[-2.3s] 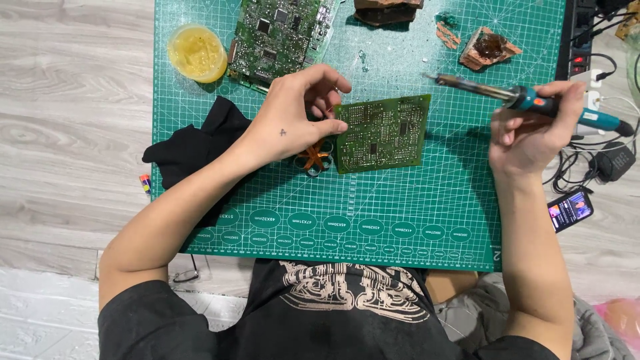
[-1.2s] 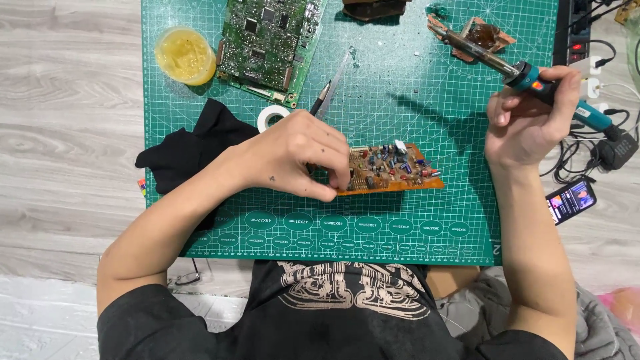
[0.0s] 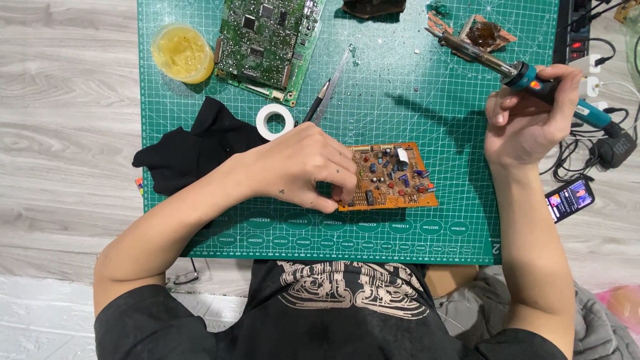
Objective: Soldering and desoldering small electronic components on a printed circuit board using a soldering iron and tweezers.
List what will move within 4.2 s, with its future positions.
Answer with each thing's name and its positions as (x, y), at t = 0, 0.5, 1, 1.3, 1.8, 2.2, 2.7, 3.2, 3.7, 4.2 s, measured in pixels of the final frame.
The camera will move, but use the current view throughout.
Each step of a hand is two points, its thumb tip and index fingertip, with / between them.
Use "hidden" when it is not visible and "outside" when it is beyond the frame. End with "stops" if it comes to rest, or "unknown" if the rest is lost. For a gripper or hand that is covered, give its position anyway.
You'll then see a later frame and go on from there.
small green and orange circuit board: (384, 177) (381, 176) (380, 176) (380, 175) (381, 174) (399, 156) (391, 114) (390, 111) (386, 120) (384, 123)
teal soldering iron: (528, 80) (527, 78) (526, 78) (524, 78) (524, 78) (529, 73) (538, 67) (535, 67) (532, 70) (523, 86)
left hand: (335, 202)/(338, 199) (332, 208)/(342, 198) (336, 204)/(342, 196) (335, 203)/(341, 195) (334, 204)/(343, 194) (351, 169)/(350, 167) (348, 109)/(346, 102) (347, 105)/(344, 97) stops
right hand: (583, 81)/(544, 79) (583, 78)/(544, 78) (581, 78)/(544, 78) (578, 79)/(543, 78) (576, 77)/(542, 77) (583, 76)/(547, 73) (591, 70)/(555, 69) (589, 70)/(554, 68) (586, 69)/(551, 71) (567, 75)/(543, 84)

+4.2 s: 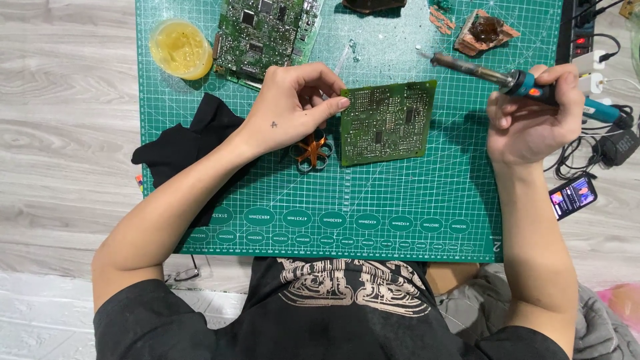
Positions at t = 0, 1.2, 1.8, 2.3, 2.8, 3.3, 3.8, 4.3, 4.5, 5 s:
teal soldering iron: (526, 87) (500, 105) stops
right hand: (570, 75)/(545, 84) (538, 90)/(521, 100) stops

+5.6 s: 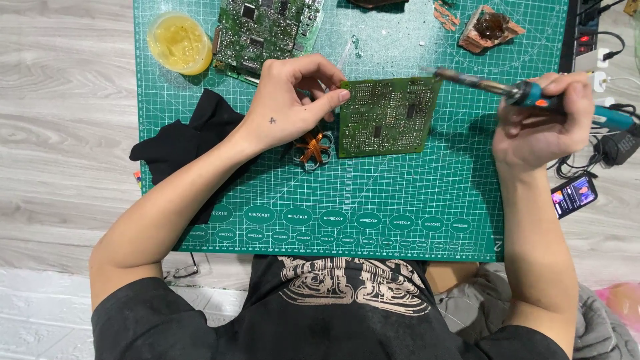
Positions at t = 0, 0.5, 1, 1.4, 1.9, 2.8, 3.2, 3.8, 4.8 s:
small green and orange circuit board: (387, 117) (388, 90) (393, 87) (389, 102) (387, 115) (387, 110) stops
teal soldering iron: (532, 97) (549, 73) (545, 72) (554, 74) (530, 78) (541, 69) (530, 50) (543, 10) (512, 21)
left hand: (344, 97)/(343, 92) (345, 98)/(344, 94) (347, 97)/(345, 93) (341, 85)/(343, 80) (336, 83)/(344, 77) (285, 117)/(284, 86) (293, 107)/(292, 82) (336, 119)/(331, 54) (347, 74)/(331, 11)
right hand: (577, 85)/(554, 93) (595, 81)/(567, 81) (590, 81)/(565, 80) (600, 80)/(576, 79) (573, 76)/(551, 79) (584, 70)/(564, 72) (564, 54)/(551, 51) (566, 15)/(566, 5) (527, 24)/(527, 12)

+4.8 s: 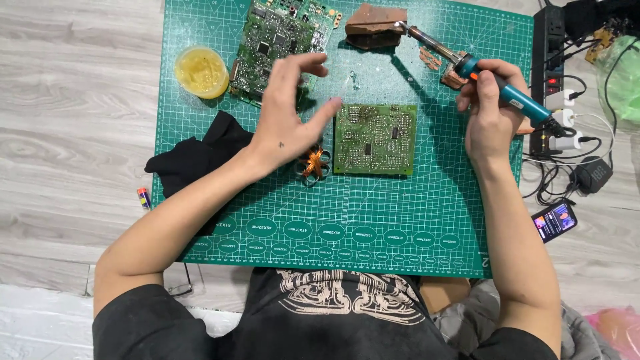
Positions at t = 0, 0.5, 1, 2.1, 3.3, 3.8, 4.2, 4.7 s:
teal soldering iron: (472, 70) (477, 65) (469, 65) (473, 63) (476, 63) (478, 61) (481, 59) (485, 61)
left hand: (341, 106)/(328, 57) (323, 95)/(321, 64) stops
right hand: (483, 72)/(483, 64) (493, 65)/(490, 58) (482, 68)/(482, 58) (489, 66)/(488, 58) (490, 65)/(489, 58) (496, 63)/(492, 55) (501, 59)/(494, 53) (509, 59)/(498, 52)

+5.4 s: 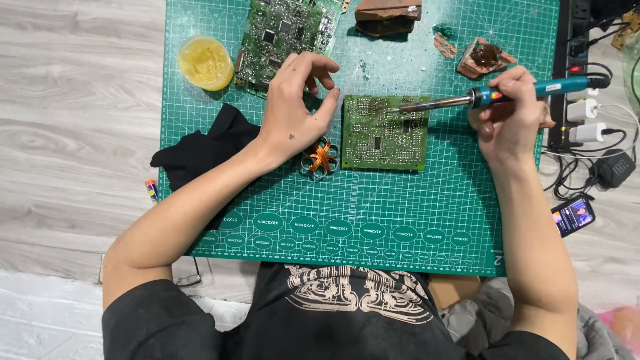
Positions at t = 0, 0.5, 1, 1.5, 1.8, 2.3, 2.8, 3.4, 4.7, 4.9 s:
teal soldering iron: (488, 96) (486, 100) (487, 100) (486, 102) (488, 102) (487, 106) stops
left hand: (331, 92)/(336, 71) (331, 92)/(336, 71) (333, 92)/(338, 71) (333, 93)/(337, 71) (332, 94)/(335, 63) (332, 94)/(333, 62) (333, 94)/(335, 64) (334, 95)/(335, 64) (335, 98)/(341, 67) (341, 103)/(347, 75)
right hand: (510, 81)/(503, 86) (515, 89)/(506, 92) (513, 88)/(504, 93) (513, 88)/(503, 94) (512, 92)/(503, 93) (508, 102)/(503, 97) (511, 104)/(507, 98) (508, 107)/(504, 101) stops

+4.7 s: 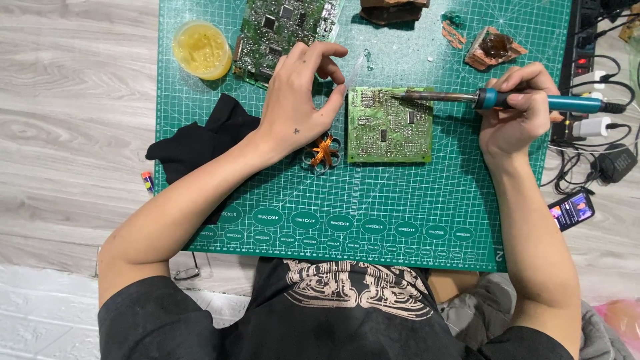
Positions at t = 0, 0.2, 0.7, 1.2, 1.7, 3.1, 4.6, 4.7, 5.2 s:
left hand: (338, 86)/(344, 52) (344, 91)/(350, 61) (359, 158)/(372, 74) (349, 161)/(378, 75) (355, 162)/(378, 72) (363, 131)/(369, 80) (360, 109)/(360, 82) stops

